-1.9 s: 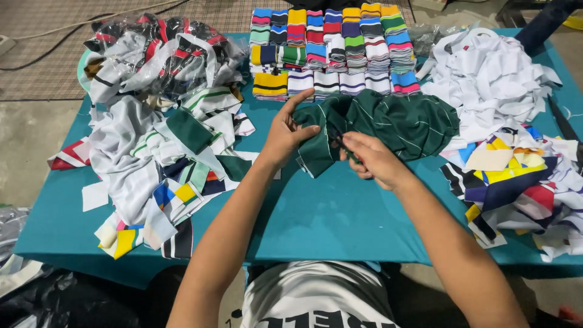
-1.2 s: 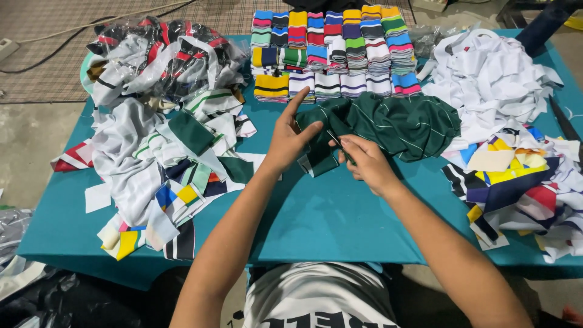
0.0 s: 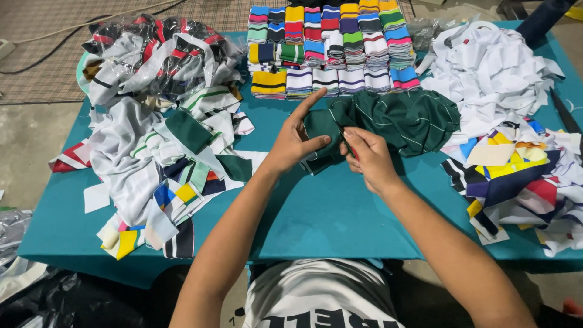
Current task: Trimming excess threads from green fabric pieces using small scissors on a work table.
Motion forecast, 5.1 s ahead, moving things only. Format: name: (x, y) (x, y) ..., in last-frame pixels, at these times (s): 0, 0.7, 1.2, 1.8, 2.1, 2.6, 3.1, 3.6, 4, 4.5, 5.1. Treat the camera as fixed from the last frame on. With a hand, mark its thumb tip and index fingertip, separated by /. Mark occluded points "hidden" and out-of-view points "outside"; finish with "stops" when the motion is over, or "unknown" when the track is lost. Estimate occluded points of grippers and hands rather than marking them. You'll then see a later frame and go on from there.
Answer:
dark green fabric with white stripes: (383, 121) (383, 122) (381, 122) (380, 122) (381, 122) (381, 123) (380, 123) (379, 121) (379, 122) (369, 126) (367, 124)
small red-handled thread snips: (350, 147) (351, 148) (351, 148) (351, 147) (352, 147) (351, 147) (354, 147) (353, 146) (352, 146) (392, 128) (382, 130)
left hand: (331, 139)/(322, 86) (331, 140)/(322, 86) (329, 138)/(319, 86) (328, 139)/(319, 86) (332, 144)/(324, 88) (333, 144)/(329, 92) (333, 143)/(330, 95) (330, 137)/(328, 97) (327, 131)/(327, 99) (295, 112)/(302, 94) (303, 132)/(305, 104)
right hand: (347, 133)/(337, 131) (348, 133)/(338, 131) (347, 133)/(338, 133) (348, 133)/(339, 131) (348, 132)/(340, 129) (348, 132)/(341, 132) (351, 132)/(342, 131) (349, 132)/(342, 131) (348, 132)/(339, 133) (384, 129)/(392, 120) (374, 134)/(381, 121)

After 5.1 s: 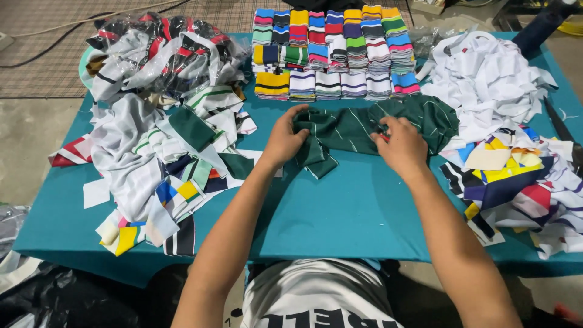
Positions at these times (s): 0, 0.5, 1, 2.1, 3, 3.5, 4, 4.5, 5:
small red-handled thread snips: (383, 133) (381, 131) (348, 149) stops
left hand: (306, 132)/(308, 105) (297, 115)/(308, 96) (326, 128)/(318, 85) (338, 134)/(325, 88) (341, 140)/(328, 89) (341, 140)/(329, 89) (327, 119)/(328, 92) (332, 132)/(324, 86) (337, 142)/(329, 89)
right hand: (375, 136)/(382, 124) (365, 123)/(373, 114) (346, 137)/(333, 136) (347, 135)/(337, 136) (349, 135)/(339, 140) (349, 133)/(341, 137) (348, 136)/(337, 142) (346, 138)/(335, 138) (347, 136)/(340, 138)

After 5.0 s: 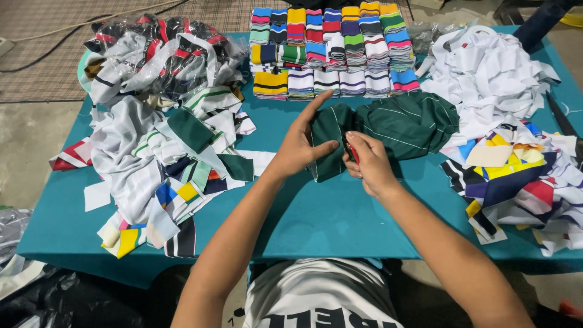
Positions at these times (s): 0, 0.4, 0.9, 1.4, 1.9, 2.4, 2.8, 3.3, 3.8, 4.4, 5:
dark green fabric with white stripes: (381, 124) (380, 123) (380, 123) (381, 123) (382, 123) (382, 123) (381, 122) (382, 122) (374, 127) (381, 109) (377, 129)
small red-handled thread snips: (352, 149) (351, 150) (351, 149) (351, 148) (352, 149) (354, 150) (354, 150) (353, 149) (385, 137) (463, 113) (426, 113)
left hand: (338, 141)/(328, 88) (339, 141)/(327, 87) (337, 140)/(325, 86) (339, 142)/(328, 87) (343, 146)/(332, 89) (343, 149)/(335, 91) (343, 151)/(336, 92) (341, 148)/(334, 90) (307, 115)/(310, 101) (281, 96)/(269, 76) (303, 111)/(315, 90)
right hand: (347, 135)/(340, 137) (348, 136)/(341, 134) (347, 136)/(339, 134) (348, 135)/(339, 133) (350, 135)/(342, 134) (352, 135)/(343, 136) (352, 134)/(342, 138) (352, 134)/(342, 137) (372, 133)/(387, 122) (457, 108)/(477, 103) (425, 113)/(429, 103)

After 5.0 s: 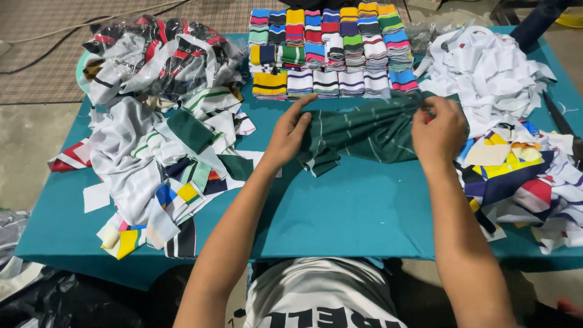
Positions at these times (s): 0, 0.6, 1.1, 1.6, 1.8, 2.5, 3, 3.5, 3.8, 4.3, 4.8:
dark green fabric with white stripes: (377, 129) (387, 120) (388, 125) stops
small red-handled thread snips: (425, 113) (362, 137) (350, 152) (350, 151) (351, 149) (351, 148) (351, 147) (356, 149) stops
left hand: (303, 111)/(315, 90) (327, 137)/(318, 90) (327, 136)/(319, 90) (332, 140)/(321, 92) (334, 136)/(318, 88) (337, 137)/(318, 90) (336, 136)/(317, 87) (338, 139)/(321, 89) stops
right hand: (425, 113)/(429, 103) (365, 126)/(354, 130) (347, 139)/(339, 145) (348, 136)/(340, 145) (347, 135)/(337, 139) (347, 134)/(340, 135) (348, 134)/(340, 136) (351, 133)/(343, 140) (349, 134)/(342, 142) (351, 134)/(343, 139) (353, 132)/(346, 138)

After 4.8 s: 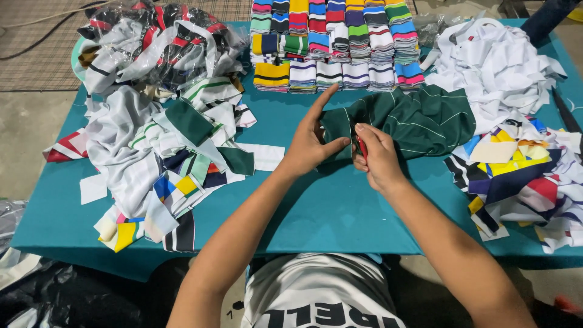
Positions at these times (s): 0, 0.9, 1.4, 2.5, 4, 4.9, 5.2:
small red-handled thread snips: (360, 143) (361, 144) (361, 144) (388, 124) (353, 142) stops
left hand: (345, 136)/(331, 83) (350, 143)/(339, 84) (352, 146)/(342, 85) (309, 112)/(316, 94) (339, 130)/(324, 77) (338, 127)/(321, 75) (342, 131)/(327, 77)
right hand: (357, 127)/(350, 133) (358, 126)/(350, 135) (358, 126)/(351, 135) (373, 127)/(392, 106) (353, 121)/(347, 147) stops

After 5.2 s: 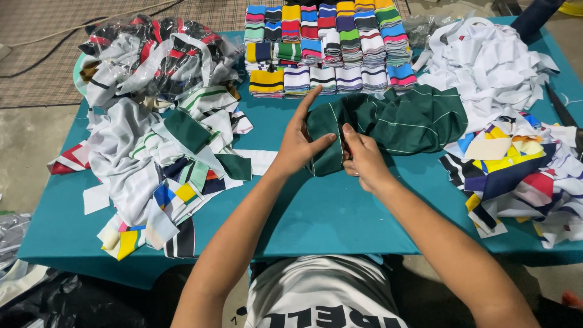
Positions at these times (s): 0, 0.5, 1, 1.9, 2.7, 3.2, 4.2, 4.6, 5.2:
small red-handled thread snips: (348, 144) (349, 144) (349, 144) (350, 144) (366, 127) (383, 120) (345, 145) stops
left hand: (336, 134)/(318, 83) (338, 137)/(323, 86) (338, 138)/(324, 84) (339, 143)/(331, 88) (294, 111)/(296, 90) (302, 118)/(308, 98) (332, 136)/(322, 89) (331, 134)/(321, 88) (337, 141)/(330, 93)
right hand: (345, 125)/(345, 150) (346, 123)/(345, 148) (348, 124)/(345, 148) (349, 121)/(344, 147) (351, 129)/(367, 111) (366, 116)/(379, 99) (344, 125)/(341, 151) stops

